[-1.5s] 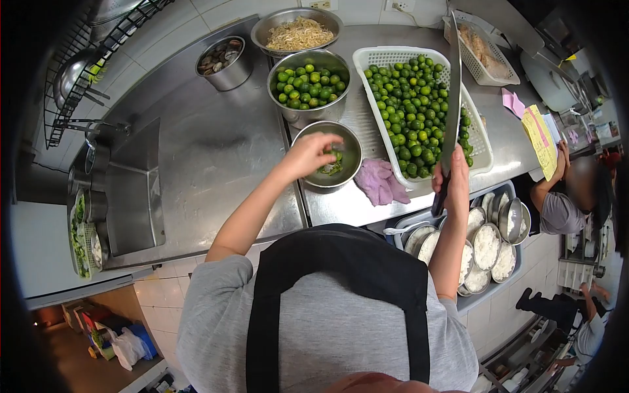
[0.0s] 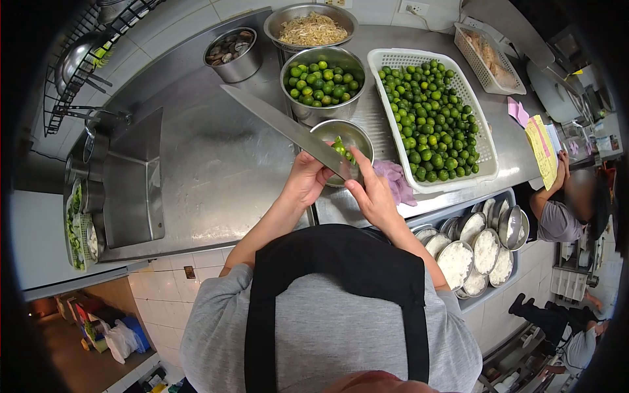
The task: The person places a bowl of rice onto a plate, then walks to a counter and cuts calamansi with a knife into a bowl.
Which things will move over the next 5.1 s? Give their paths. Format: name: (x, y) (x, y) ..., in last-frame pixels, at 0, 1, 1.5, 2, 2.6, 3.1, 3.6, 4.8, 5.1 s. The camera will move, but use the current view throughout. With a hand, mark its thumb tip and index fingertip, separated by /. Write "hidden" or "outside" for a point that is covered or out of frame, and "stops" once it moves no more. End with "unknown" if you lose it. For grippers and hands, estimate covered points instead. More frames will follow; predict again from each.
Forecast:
long kitchen knife with black handle: (300, 136) (369, 122) (333, 117) (316, 123) (317, 121) (320, 145) (347, 115) (496, 130) (494, 129)
yellowish calamansi: (340, 150) (338, 154) (342, 146) (349, 149) (337, 145) (327, 140) (319, 101) (309, 90) (309, 90)
left hand: (326, 151)/(330, 143) (330, 157)/(339, 143) (337, 151)/(346, 138) (342, 159)/(346, 149) (330, 152)/(332, 142) (317, 147)/(319, 137) (332, 115)/(320, 93) (426, 146)/(435, 136) (416, 84)/(417, 81)
right hand: (346, 181)/(356, 148) (384, 158)/(375, 146) (363, 171)/(362, 147) (354, 175)/(357, 146) (349, 168)/(352, 146) (355, 185)/(369, 155) (380, 167)/(381, 143) (498, 154)/(480, 147) (497, 154)/(479, 144)

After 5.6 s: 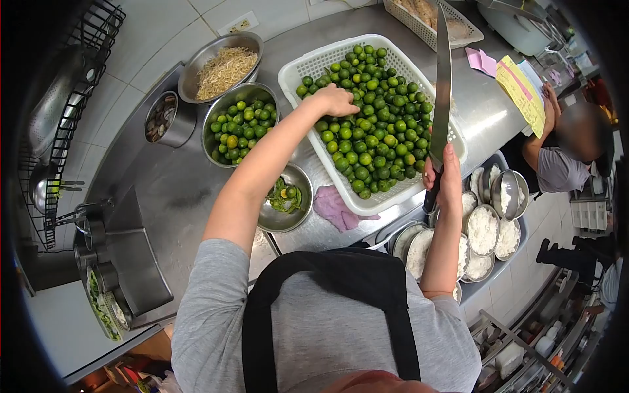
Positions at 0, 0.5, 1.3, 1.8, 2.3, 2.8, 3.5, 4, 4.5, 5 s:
long kitchen knife with black handle: (442, 110) (444, 114) (443, 111) (442, 111) (444, 111) (443, 108) (443, 110) (260, 166) (240, 208) (253, 186)
green calamansi: hidden hidden hidden hidden hidden hidden (351, 130) (298, 191) (272, 209) (279, 198)
left hand: (357, 112)/(346, 100) (391, 182)/(402, 160) (313, 77)/(318, 74) (341, 103)/(330, 88) (381, 194)/(396, 174) (343, 117)/(350, 107) (352, 141)/(355, 129) (293, 195)/(293, 177) (264, 216)/(262, 201) (274, 205)/(265, 190)
right hand: (452, 140)/(429, 136) (453, 142)/(430, 133) (452, 141)/(431, 142) (452, 141)/(430, 135) (452, 142)/(430, 132) (453, 141)/(430, 136) (452, 141)/(430, 135) (314, 220)/(314, 186) (292, 247)/(296, 209) (303, 229)/(310, 194)

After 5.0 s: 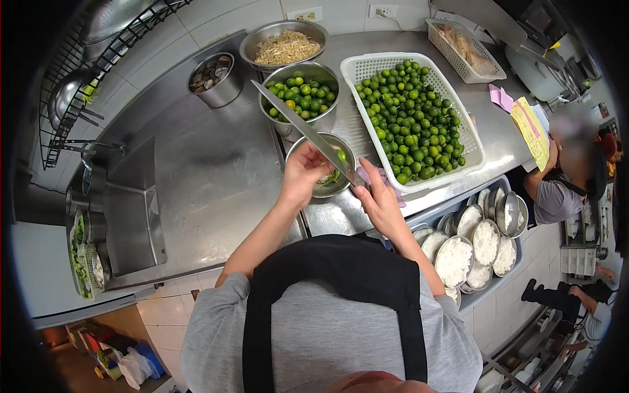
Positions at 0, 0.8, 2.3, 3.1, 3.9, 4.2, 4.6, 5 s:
long kitchen knife with black handle: (316, 140) (475, 129) (473, 130) (288, 151) (336, 114) (459, 118) (480, 129) (480, 126)
green calamansi: hidden hidden (428, 123) (334, 165) (313, 118) hidden hidden hidden
left hand: (333, 160)/(328, 145) (439, 166)/(453, 150) (427, 133)/(431, 122) (326, 169)/(325, 159) (320, 132)/(310, 107) (338, 92)/(336, 70) (443, 116)/(448, 100) (431, 126)/(436, 120)
right hand: (356, 187)/(365, 160) (476, 155)/(456, 147) (476, 154)/(456, 143) (338, 192)/(346, 158) (367, 171)/(367, 151) (462, 150)/(452, 139) (481, 152)/(461, 141) (482, 153)/(461, 141)

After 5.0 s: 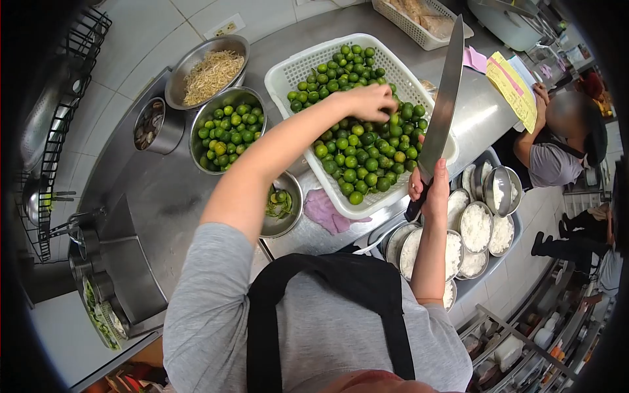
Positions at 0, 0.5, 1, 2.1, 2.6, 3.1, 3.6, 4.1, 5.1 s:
long kitchen knife with black handle: (442, 118) (440, 117) (443, 116) (230, 196) (246, 205) (349, 148) (451, 113) stops
green calamansi: hidden hidden hidden (272, 203) (249, 205) hidden hidden hidden hidden
left hand: (386, 120)/(391, 110) (343, 135)/(343, 130) (391, 96)/(394, 90) (269, 213)/(267, 195) (245, 213)/(242, 203) (232, 147)/(217, 126) (423, 105)/(418, 99) (369, 166)/(376, 157) (396, 114)/(401, 101)
right hand: (447, 156)/(421, 139) (446, 155)/(420, 138) (447, 157)/(420, 139) (281, 235)/(282, 198) (292, 236)/(297, 200) (365, 186)/(360, 161) (455, 147)/(433, 133) stops

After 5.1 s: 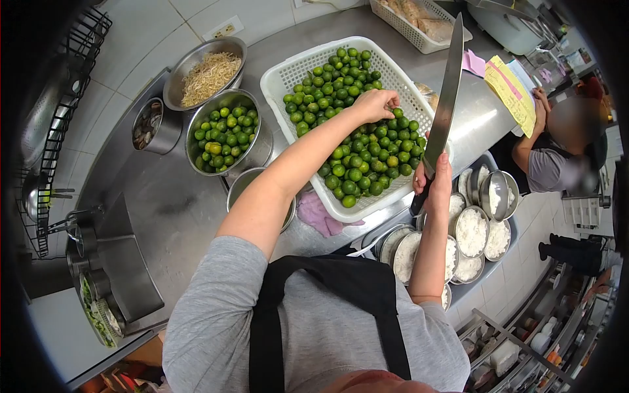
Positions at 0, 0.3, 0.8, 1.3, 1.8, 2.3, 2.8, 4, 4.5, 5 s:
long kitchen knife with black handle: (444, 114) (443, 116) (347, 130) (262, 172) (260, 183) (412, 124) (430, 119) (428, 118) (425, 120) (219, 199)
green calamansi: (397, 112) (400, 113) (290, 176) (243, 206) (243, 209) hidden hidden hidden hidden hidden
green calamansi: hidden hidden hidden hidden hidden hidden hidden hidden (369, 137) (266, 205)
left hand: (391, 117)/(397, 104) (398, 118)/(403, 107) (289, 183)/(295, 162) (231, 210)/(247, 196) (237, 211)/(244, 200) (252, 188)/(251, 172) (345, 201)/(366, 197) (340, 97)/(330, 98) (369, 147)/(375, 132) (259, 217)/(261, 196)
right hand: (447, 151)/(426, 138) (447, 151)/(426, 142) (364, 184)/(353, 161) (291, 221)/(283, 199) (287, 229)/(283, 202) (415, 164)/(404, 150) (436, 148)/(416, 149) (434, 146)/(415, 150) (431, 152)/(411, 147) (271, 237)/(274, 200)

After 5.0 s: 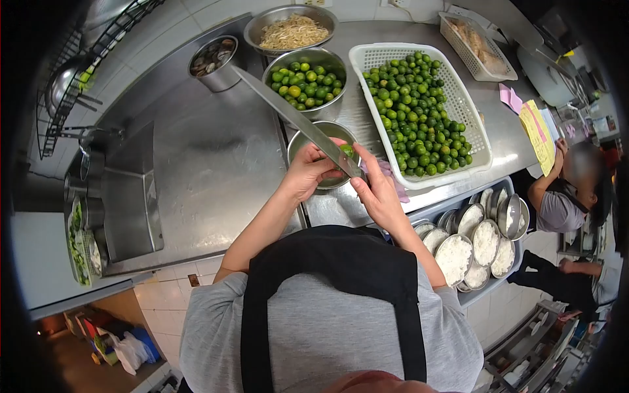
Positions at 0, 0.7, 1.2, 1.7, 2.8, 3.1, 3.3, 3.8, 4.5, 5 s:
long kitchen knife with black handle: (307, 128) (333, 123) (335, 123) (291, 133) (350, 125) (283, 135) (284, 139) (334, 115) (311, 127) (303, 148)
green calamansi: (346, 150) (329, 150) (326, 150) (326, 150) (328, 129) (332, 148) (332, 152) (331, 149) (318, 151) (304, 141)
left hand: (338, 158)/(342, 142) (328, 153)/(326, 144) (320, 152)/(322, 142) (320, 154)/(321, 145) (321, 131)/(324, 115) (323, 153)/(329, 137) (325, 160)/(329, 143) (330, 154)/(329, 140) (312, 154)/(314, 145) (297, 147)/(297, 138)
right hand: (352, 177)/(360, 146) (351, 155)/(335, 143) (355, 150)/(337, 165) (330, 173)/(336, 146) (364, 159)/(356, 144) (336, 179)/(346, 139) (334, 182)/(345, 141) (348, 156)/(336, 141) (337, 171)/(344, 144) (340, 186)/(351, 154)

